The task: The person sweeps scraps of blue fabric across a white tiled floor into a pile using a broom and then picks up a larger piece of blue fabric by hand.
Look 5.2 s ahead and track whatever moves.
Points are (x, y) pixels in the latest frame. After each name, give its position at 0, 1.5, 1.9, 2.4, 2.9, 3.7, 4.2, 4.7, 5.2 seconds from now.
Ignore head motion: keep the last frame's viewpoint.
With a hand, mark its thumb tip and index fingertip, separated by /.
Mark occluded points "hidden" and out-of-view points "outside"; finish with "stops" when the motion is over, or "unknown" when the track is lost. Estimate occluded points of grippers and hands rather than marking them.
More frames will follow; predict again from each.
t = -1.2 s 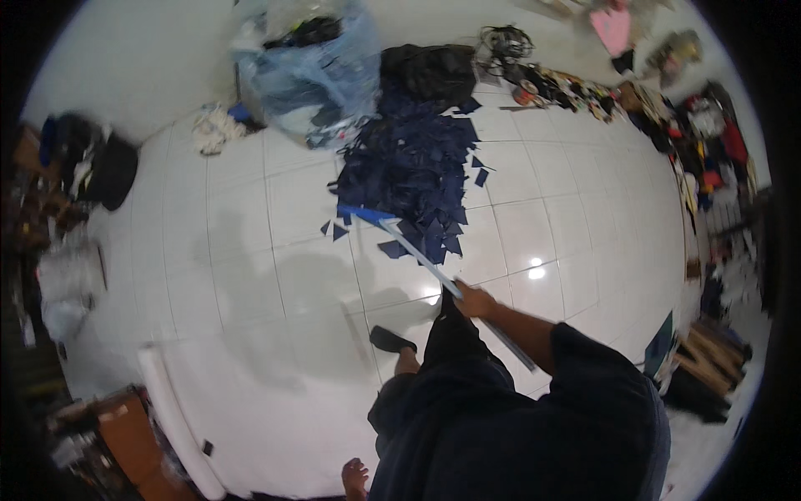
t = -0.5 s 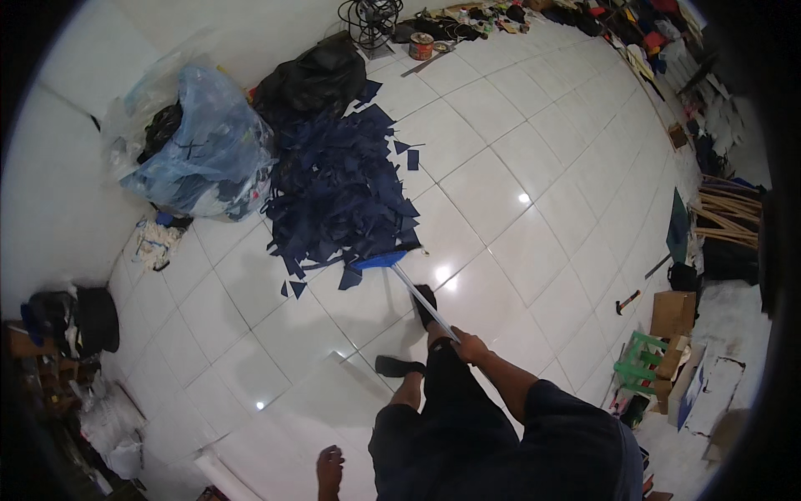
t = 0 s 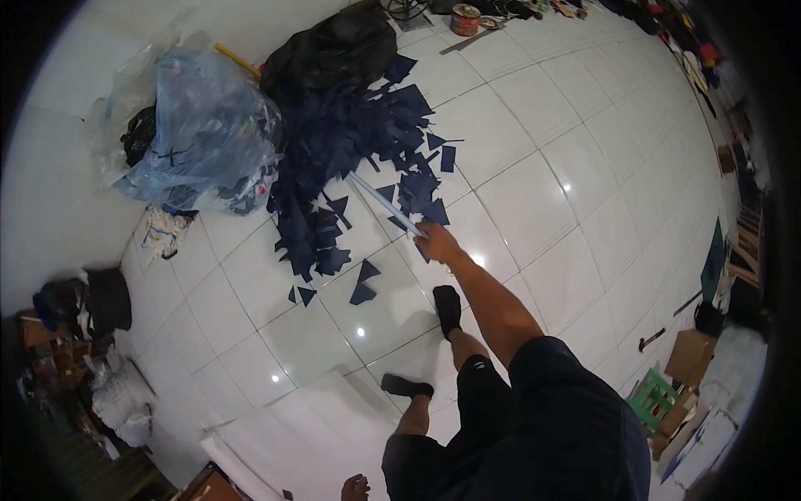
blue broom with pale handle: (380, 200) (403, 352) (440, 266) (516, 256) (527, 141) hidden hidden hidden hidden
pile of dark blue fabric scraps: (344, 157) (314, 187) (331, 177) (358, 135) (377, 127) (406, 76) stops
left hand: (361, 479)/(362, 474) (325, 488)/(325, 484) (324, 491)/(326, 486) (398, 457)/(394, 448) (355, 386)/(354, 383) outside outside (622, 46)/(613, 47) (606, 31)/(601, 31)
right hand: (419, 245)/(421, 230) (467, 428)/(469, 411) (485, 325)/(489, 310) (559, 323)/(558, 311) (533, 207)/(528, 200) (521, 15)/(509, 32) (639, 198)/(634, 207) (639, 161)/(628, 172) (698, 115)/(696, 122)

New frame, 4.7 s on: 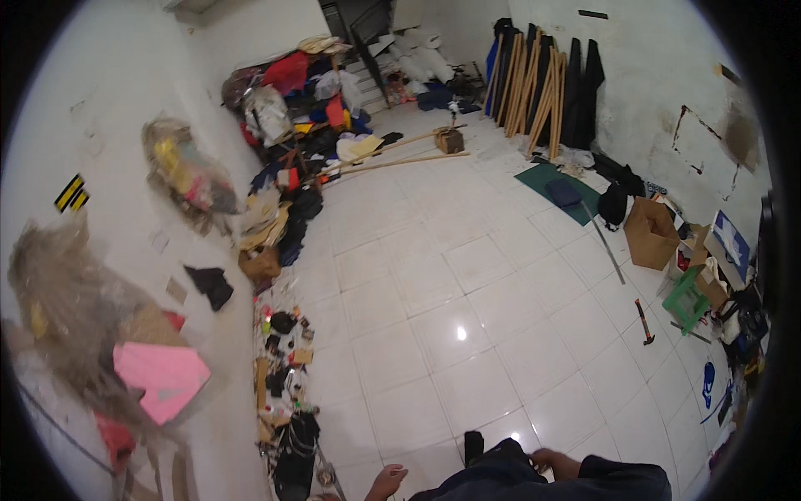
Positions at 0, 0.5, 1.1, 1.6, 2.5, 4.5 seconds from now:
large piece of blue fabric: (265, 177) (265, 177) (265, 177) (265, 177) (258, 181) (284, 103)
left hand: (406, 471)/(401, 470) (352, 411)/(351, 414) (310, 259)/(312, 260) (311, 240)/(311, 246) (306, 188)/(308, 191) (307, 135)/(304, 141)
right hand: (523, 456)/(528, 467) (458, 299)/(465, 304) (454, 263)/(457, 267) (349, 166)/(350, 167) (261, 182)/(262, 184) (270, 76)/(268, 78)

